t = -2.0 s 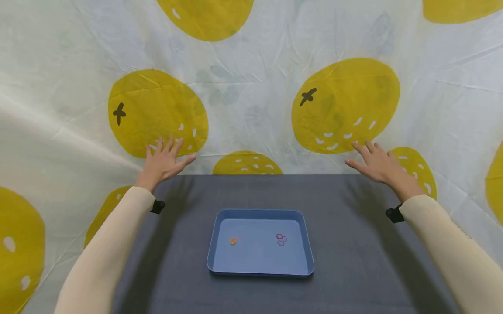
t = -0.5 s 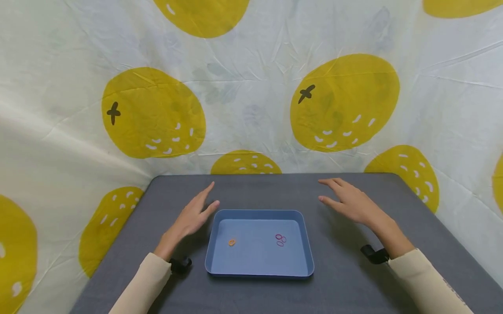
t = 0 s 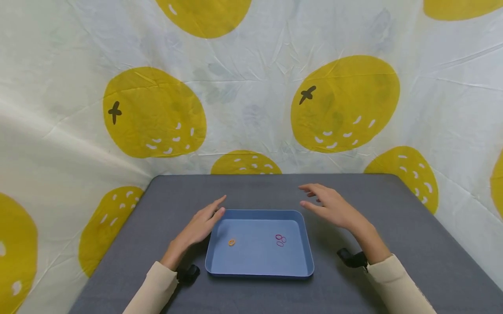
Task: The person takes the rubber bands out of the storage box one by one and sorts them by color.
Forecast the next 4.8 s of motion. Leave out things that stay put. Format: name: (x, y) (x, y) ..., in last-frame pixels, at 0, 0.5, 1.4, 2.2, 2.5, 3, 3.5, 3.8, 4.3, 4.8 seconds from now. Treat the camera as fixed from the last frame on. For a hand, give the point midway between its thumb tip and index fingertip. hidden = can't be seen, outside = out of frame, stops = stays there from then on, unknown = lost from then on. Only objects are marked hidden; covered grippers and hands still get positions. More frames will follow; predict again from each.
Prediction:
orange rubber band: hidden hidden hidden hidden hidden hidden hidden (232, 241) (234, 234) (240, 228)
right hand: (306, 197) (282, 199) (245, 204) (235, 219) (234, 226) (235, 235) (237, 239) (238, 240) (238, 232) (243, 228)

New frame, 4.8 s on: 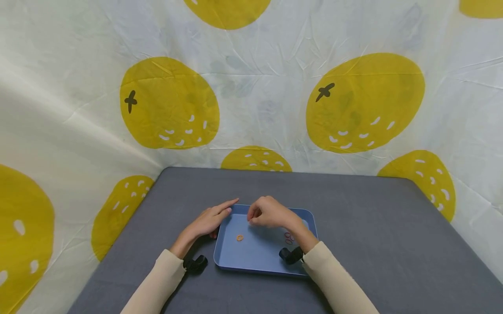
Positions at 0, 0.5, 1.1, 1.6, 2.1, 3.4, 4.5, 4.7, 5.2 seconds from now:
orange rubber band: (250, 223) (265, 217) (292, 207) (309, 202) (323, 201) (330, 215) stops
right hand: (254, 223) (270, 217) (297, 207) (314, 201) (330, 201) (337, 215) stops

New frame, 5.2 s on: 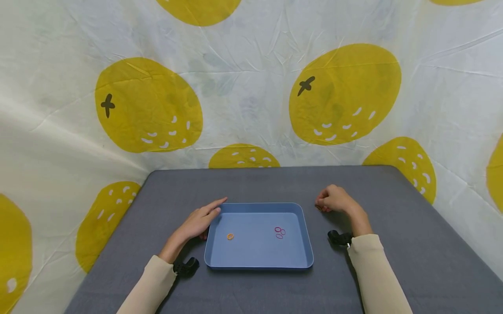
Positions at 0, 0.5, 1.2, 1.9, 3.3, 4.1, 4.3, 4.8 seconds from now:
right hand: (323, 205) (317, 201) (314, 202) (313, 201) (298, 195) (274, 204) (269, 207) (254, 212)

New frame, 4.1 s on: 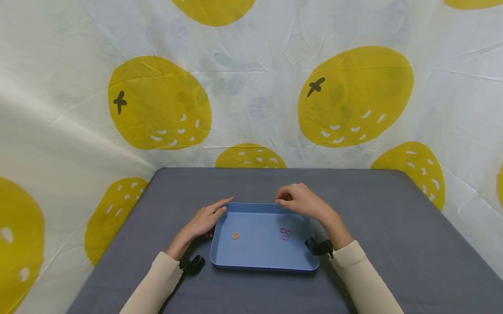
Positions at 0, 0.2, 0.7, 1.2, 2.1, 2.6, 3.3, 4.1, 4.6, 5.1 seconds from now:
orange rubber band: hidden hidden hidden hidden hidden (238, 232) (235, 232) (236, 228) (240, 222) (255, 216)
right hand: (281, 205) (276, 207) (261, 211) (246, 223) (240, 237) (242, 232) (241, 232) (240, 226) (243, 222) (260, 217)

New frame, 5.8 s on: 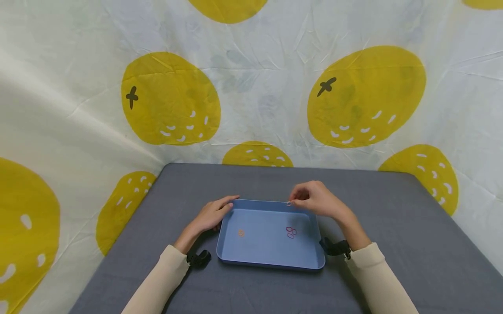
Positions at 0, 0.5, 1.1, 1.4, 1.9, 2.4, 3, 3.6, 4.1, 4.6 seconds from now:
orange rubber band: (288, 204) (304, 200) (310, 199) (315, 197) (315, 197) (315, 198) (314, 198) (312, 200) stops
right hand: (296, 206) (311, 202) (319, 200) (323, 199) (323, 198) (323, 198) (322, 199) (320, 201) stops

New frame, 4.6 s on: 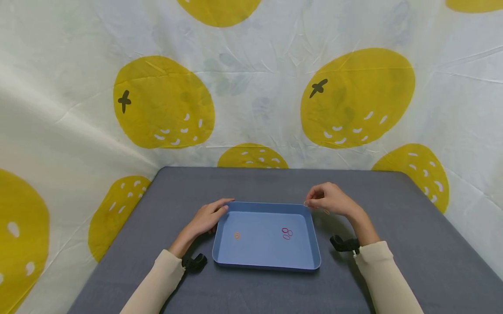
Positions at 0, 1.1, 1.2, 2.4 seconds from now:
orange rubber band: (305, 204) (301, 207) (303, 206) (326, 207)
right hand: (313, 205) (308, 208) (310, 207) (333, 207)

